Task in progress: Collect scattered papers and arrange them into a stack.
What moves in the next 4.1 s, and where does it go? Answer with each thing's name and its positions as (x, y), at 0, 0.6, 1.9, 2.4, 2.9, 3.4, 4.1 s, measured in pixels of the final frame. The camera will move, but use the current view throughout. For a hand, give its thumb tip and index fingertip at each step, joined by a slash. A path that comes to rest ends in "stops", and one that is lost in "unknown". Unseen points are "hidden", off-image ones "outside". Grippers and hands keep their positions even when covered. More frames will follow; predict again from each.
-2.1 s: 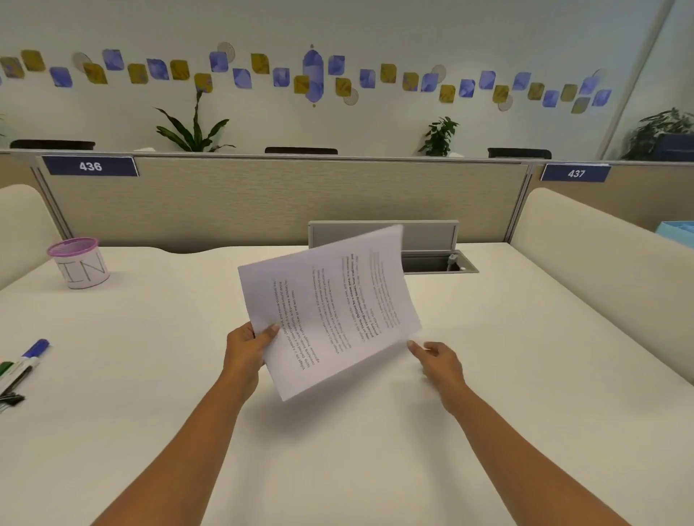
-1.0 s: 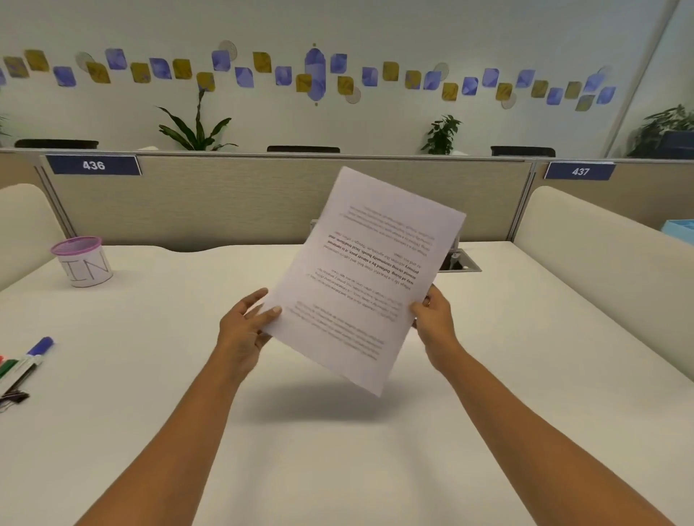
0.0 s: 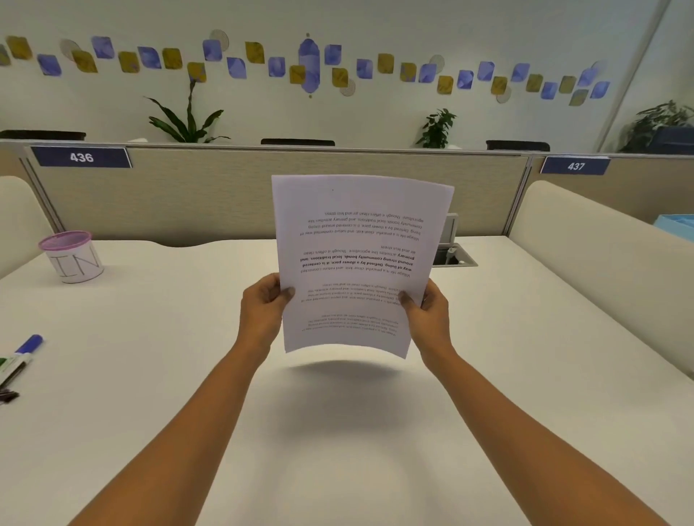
stack of printed white papers: (354, 264) (353, 285) (357, 283) (341, 303) (349, 307) (343, 312) (367, 328)
left hand: (292, 290)/(299, 278) (301, 308)/(304, 297) (271, 303)/(268, 293) (280, 317)/(277, 305) (286, 310)/(283, 301) (284, 314)/(281, 307) (302, 347)/(291, 331)
right hand: (400, 291)/(398, 276) (396, 321)/(393, 308) (426, 295)/(422, 286) (420, 308)/(418, 302) (426, 309)/(425, 301) (410, 333)/(413, 334) (404, 351)/(397, 335)

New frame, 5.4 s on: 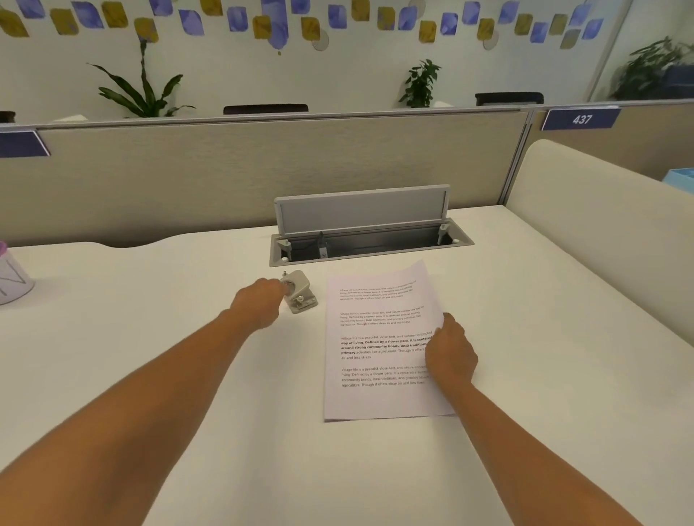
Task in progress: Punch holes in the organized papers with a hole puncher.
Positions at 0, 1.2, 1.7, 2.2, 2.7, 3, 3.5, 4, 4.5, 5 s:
stack of printed white papers: (385, 342) (384, 339) (377, 345) (364, 326) (349, 325) (347, 329) (338, 336) (338, 335) (341, 342) (345, 358)
gray hole puncher: (298, 292) (269, 302) (244, 332) (246, 355) (246, 354) (251, 351) (252, 338) (251, 331) (260, 341) (269, 359)
left hand: (271, 300)/(288, 288) (267, 296)/(269, 292) (244, 332)/(235, 328) (245, 340)/(236, 352) (242, 336)/(227, 340) (247, 332)/(233, 335) (252, 319)/(235, 320) (252, 310)/(234, 313) (261, 318)/(242, 323) (284, 331)/(261, 343)
right hand: (444, 332)/(447, 318) (445, 331)/(448, 315) (439, 336)/(439, 328) (431, 320)/(425, 317) (423, 310)/(416, 307) (421, 310)/(415, 307) (412, 310)/(405, 308) (412, 317)/(404, 315) (411, 327)/(403, 324) (406, 345)/(398, 340)

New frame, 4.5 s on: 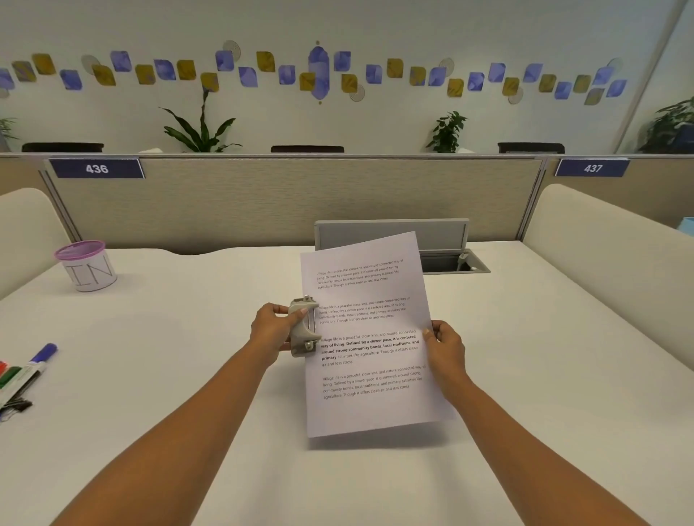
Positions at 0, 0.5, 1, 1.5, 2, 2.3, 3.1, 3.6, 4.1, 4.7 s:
stack of printed white papers: (369, 334) (370, 351) (369, 364) (364, 367) stops
gray hole puncher: (304, 326) (308, 345) (307, 348) (306, 351) (307, 349) (307, 348) (307, 352) stops
left hand: (306, 309)/(289, 313) (320, 325)/(301, 334) (315, 328)/(294, 338) (309, 330)/(296, 341) (304, 332)/(295, 337) (304, 330)/(295, 338) (313, 321)/(303, 311) (309, 320)/(304, 312) stops
right hand: (429, 328)/(421, 326) (424, 347)/(417, 344) (422, 341)/(428, 341) (372, 354)/(381, 334) stops

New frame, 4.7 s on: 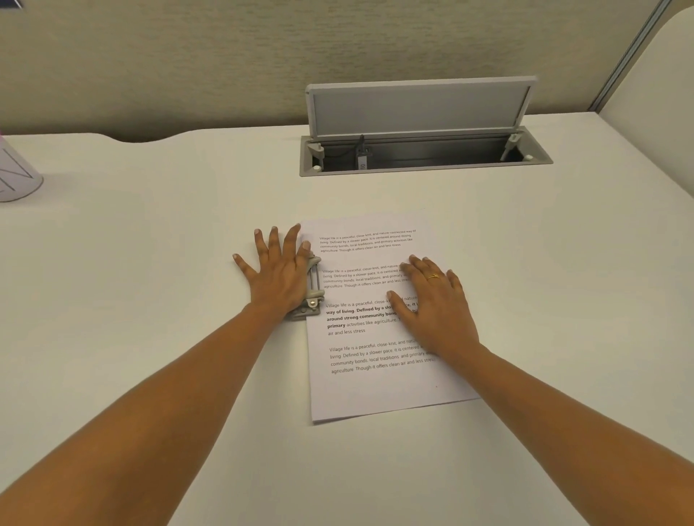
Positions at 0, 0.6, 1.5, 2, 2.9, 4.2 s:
stack of printed white papers: (381, 306) (381, 306) (381, 306) (381, 306) (381, 306) (417, 201)
gray hole puncher: (306, 289) (304, 288) (303, 291) (251, 296) (235, 304) (235, 304)
left hand: (302, 247)/(294, 223) (307, 248)/(295, 220) (314, 246)/(299, 218) (261, 256)/(248, 227) (336, 271)/(297, 256) (334, 192)/(341, 167)
right hand: (391, 292)/(402, 262) (392, 292)/(403, 262) (392, 292)/(403, 263) (392, 291)/(403, 263) (392, 290)/(403, 260) (484, 207)/(484, 190)

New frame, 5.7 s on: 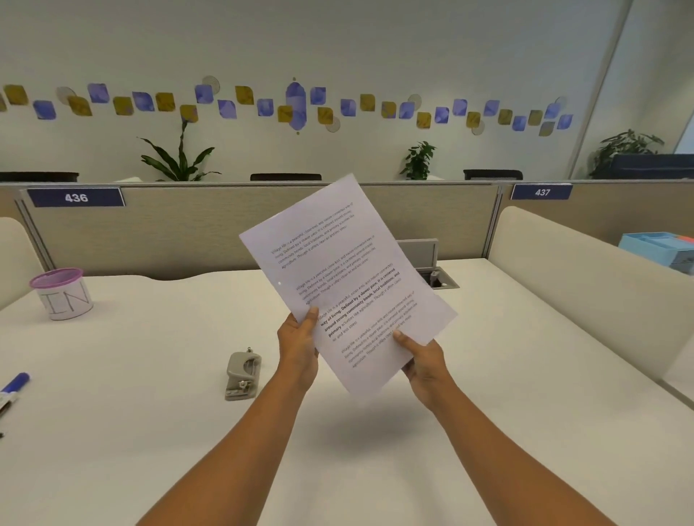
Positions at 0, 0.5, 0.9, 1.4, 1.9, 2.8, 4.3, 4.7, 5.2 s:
stack of printed white papers: (348, 286) (370, 303) (360, 328) (364, 329) (345, 319) (366, 283) (328, 303) (343, 319) (348, 295)
left hand: (317, 308)/(319, 297) (291, 323)/(288, 309) (297, 333)/(298, 323) (298, 336)/(302, 328) (294, 334)/(295, 326) (305, 332)/(302, 321) (305, 336)/(303, 326) (289, 329)/(279, 314) (277, 328)/(270, 315)
right hand: (391, 333)/(399, 315) (427, 320)/(430, 312) (419, 342)/(418, 331) (421, 347)/(424, 336) (406, 348)/(415, 356) (404, 319)/(403, 307) (379, 350)/(398, 345) (398, 351)/(402, 336) (422, 314)/(423, 305)

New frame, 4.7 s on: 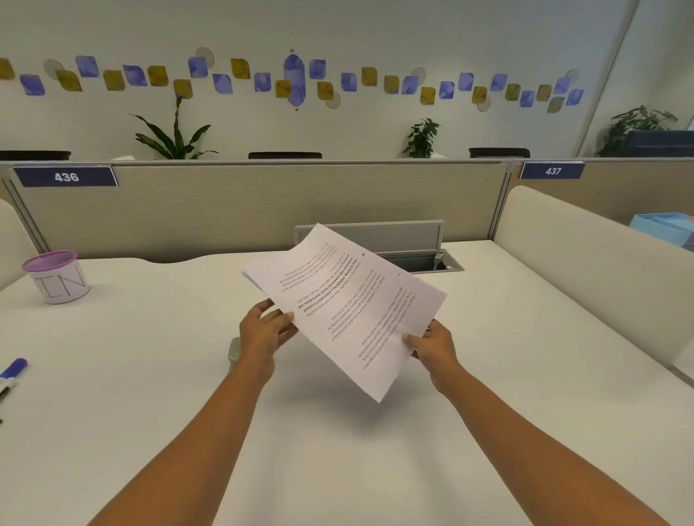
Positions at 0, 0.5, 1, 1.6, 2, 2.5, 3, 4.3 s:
stack of printed white papers: (347, 304) (352, 279) (353, 303) (356, 313) (351, 312) (342, 310) (373, 324) (383, 315)
left hand: (291, 314)/(280, 299) (279, 313)/(271, 299) (281, 321)/(280, 309) (288, 323)/(288, 314) (292, 330)/(288, 322) (315, 339)/(307, 330) (318, 351)/(294, 339) (351, 347)/(352, 349)
right hand: (403, 336)/(407, 320) (429, 299)/(430, 289) (430, 305)/(431, 304) (430, 312)/(433, 310) (429, 328)/(442, 325) (360, 336)/(360, 335) (417, 341)/(415, 335) (431, 328)/(442, 319)

